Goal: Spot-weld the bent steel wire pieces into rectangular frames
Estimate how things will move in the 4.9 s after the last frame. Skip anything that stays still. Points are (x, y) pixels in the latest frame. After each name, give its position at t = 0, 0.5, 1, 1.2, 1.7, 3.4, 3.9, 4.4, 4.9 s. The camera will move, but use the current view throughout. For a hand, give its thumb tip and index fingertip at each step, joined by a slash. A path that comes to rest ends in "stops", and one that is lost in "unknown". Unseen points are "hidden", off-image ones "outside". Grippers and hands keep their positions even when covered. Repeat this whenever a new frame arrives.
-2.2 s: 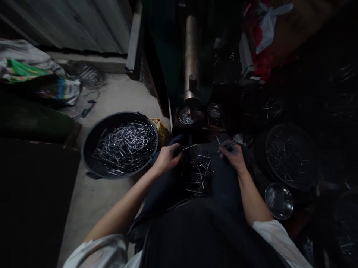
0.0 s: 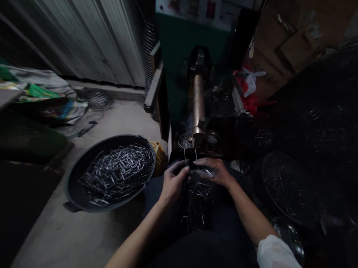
bunch of short straight steel wires: (208, 173) (211, 156) (222, 160) (225, 162) (234, 165) hidden hidden (202, 184) (206, 183)
bent steel wire frame: (191, 155) (189, 144) (188, 137) (186, 139) hidden hidden hidden hidden hidden
bent steel wire frame: hidden hidden hidden hidden hidden hidden (185, 168) (187, 163) (192, 162)
left hand: (190, 167)/(189, 161) (190, 151)/(188, 148) (189, 143)/(187, 142) (187, 146)/(185, 143) (154, 170)/(146, 164) (156, 206)/(158, 199) (181, 182)/(186, 181) (188, 176)/(186, 169) (192, 176)/(190, 167)
right hand: (198, 174)/(193, 164) (199, 155)/(200, 155) (199, 146)/(200, 147) (205, 151)/(206, 148) (226, 167)/(229, 165) (215, 177)/(216, 176) (193, 188)/(189, 178) (194, 184)/(189, 173) (199, 182)/(196, 170)

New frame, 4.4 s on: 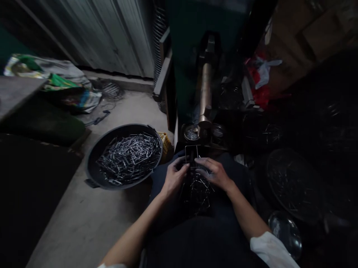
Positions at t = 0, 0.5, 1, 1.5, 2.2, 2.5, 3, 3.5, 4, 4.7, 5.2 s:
bunch of short straight steel wires: (205, 172) (209, 171) (210, 170) (210, 165) (211, 157) (215, 157) (220, 158) (225, 159) (220, 159) (208, 177) (210, 169)
bent steel wire frame: (191, 152) (197, 151) (197, 150) (196, 147) (195, 144) (193, 130) (193, 127) hidden hidden hidden hidden
bent steel wire frame: hidden hidden hidden hidden hidden hidden hidden hidden hidden (194, 159) (196, 151)
left hand: (192, 164)/(190, 158) (196, 164)/(194, 156) (197, 163)/(195, 155) (196, 159)/(194, 152) (195, 153)/(194, 147) (195, 138)/(192, 135) (193, 135)/(191, 132) (163, 158)/(161, 155) (177, 196)/(179, 195) (193, 169)/(190, 167) (195, 161)/(192, 160)
right hand: (198, 172)/(193, 161) (202, 170)/(200, 158) (202, 169)/(200, 158) (202, 165)/(199, 155) (201, 157)/(200, 147) (203, 140)/(205, 142) (205, 138)/(206, 138) (217, 159)/(219, 156) (213, 161)/(215, 155) (199, 178)/(196, 164) (201, 170)/(198, 156)

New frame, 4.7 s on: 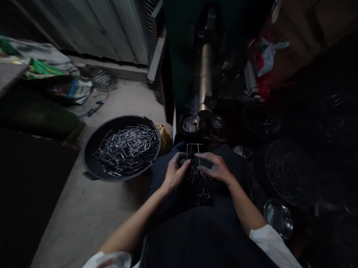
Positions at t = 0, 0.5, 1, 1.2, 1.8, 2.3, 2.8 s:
bunch of short straight steel wires: (207, 168) (209, 160) hidden hidden hidden hidden hidden
bent steel wire frame: (193, 150) (195, 142) (194, 137) (194, 136) (194, 135) (192, 120) (192, 117)
left hand: (192, 160)/(189, 158) (194, 152)/(191, 152) (193, 147)/(191, 146) (193, 145)/(190, 145) (192, 145)/(190, 143) (193, 123)/(188, 124) (192, 121)/(188, 123)
right hand: (198, 169)/(195, 155) (200, 161)/(197, 148) (200, 155)/(196, 142) (200, 154)/(196, 141) (199, 153)/(196, 140) (203, 129)/(204, 132) (202, 127)/(203, 130)

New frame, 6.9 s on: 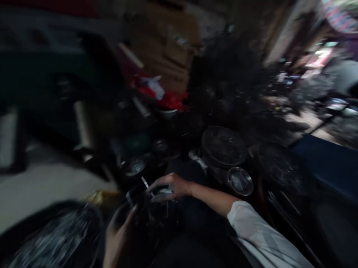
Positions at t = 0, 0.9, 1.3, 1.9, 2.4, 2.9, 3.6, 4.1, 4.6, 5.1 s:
bunch of short straight steel wires: (164, 191) (144, 191) (144, 189) (144, 186) (141, 185) (138, 183) hidden hidden (172, 163) (171, 177)
bent steel wire frame: (138, 191) (117, 188) (119, 187) (120, 184) (115, 182) (110, 182) (104, 172) (102, 166) (25, 251) hidden
left hand: (139, 201)/(137, 197) (119, 199)/(119, 194) (121, 197)/(121, 193) (122, 195)/(121, 191) (116, 194)/(117, 189) (111, 192)/(113, 187) (104, 177)/(105, 175) (101, 169)/(101, 169) (34, 231)/(39, 233) (140, 209)/(139, 215)
right hand: (154, 201)/(148, 192) (133, 200)/(125, 194) (133, 199)/(127, 192) (134, 196)/(128, 190) (132, 195)/(124, 189) (127, 193)/(121, 186) (121, 175)/(128, 173) (119, 166)/(123, 166) (164, 169)/(166, 166) (164, 181)/(169, 181)

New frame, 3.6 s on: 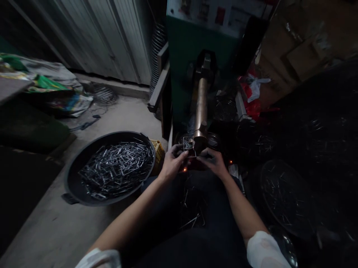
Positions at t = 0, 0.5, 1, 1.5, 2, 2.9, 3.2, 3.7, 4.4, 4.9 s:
bunch of short straight steel wires: hidden hidden (231, 175) (221, 186) (225, 188) (212, 193) (210, 184) (206, 191) (208, 188) (207, 185)
bent steel wire frame: (189, 146) (190, 140) (132, 162) hidden hidden hidden hidden hidden hidden hidden
bent steel wire frame: hidden hidden hidden hidden hidden (188, 181) (179, 177) (186, 171) (191, 168) (192, 167)
left hand: (190, 152)/(187, 147) (190, 143)/(186, 141) (141, 155)/(139, 155) (188, 192)/(184, 195) (196, 192)/(198, 191) (190, 193)/(190, 191) (174, 188)/(176, 185) (187, 178)/(182, 177) (192, 177)/(188, 175) (192, 176)/(188, 174)
right hand: (198, 158)/(200, 158) (199, 149)/(199, 149) (222, 175)/(222, 171) (215, 186)/(216, 187) (218, 185)/(221, 188) (201, 191)/(202, 192) (199, 183)/(201, 182) (196, 190)/(194, 182) (197, 188)/(196, 179) (197, 187)/(196, 178)

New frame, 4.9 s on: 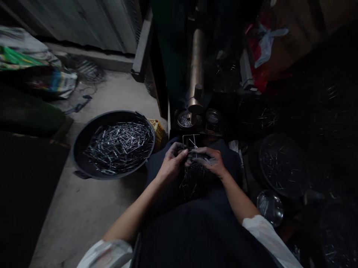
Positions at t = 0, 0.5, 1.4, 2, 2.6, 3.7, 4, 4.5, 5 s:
bunch of short straight steel wires: (205, 159) (205, 157) (204, 150) hidden hidden (216, 156) (216, 160) (213, 157) (221, 148)
bent steel wire frame: (189, 141) (188, 140) (187, 132) (183, 116) (184, 113) hidden hidden hidden hidden
bent steel wire piece: hidden hidden hidden hidden hidden (190, 152) (191, 152) (200, 155) (200, 160)
left hand: (189, 150)/(185, 149) (189, 148)/(185, 147) (187, 140)/(183, 139) (185, 119)/(181, 119) (184, 114)/(180, 117) (184, 155)/(185, 156) (185, 156)/(188, 157) (193, 159)/(195, 160) (208, 173)/(205, 170)
right hand: (195, 160)/(193, 152) (194, 158)/(192, 150) (193, 151)/(192, 142) (195, 128)/(197, 129) (196, 125)/(197, 124) (212, 156)/(211, 151) (211, 161)/(211, 163) (204, 157)/(202, 154) (214, 150)/(213, 154)

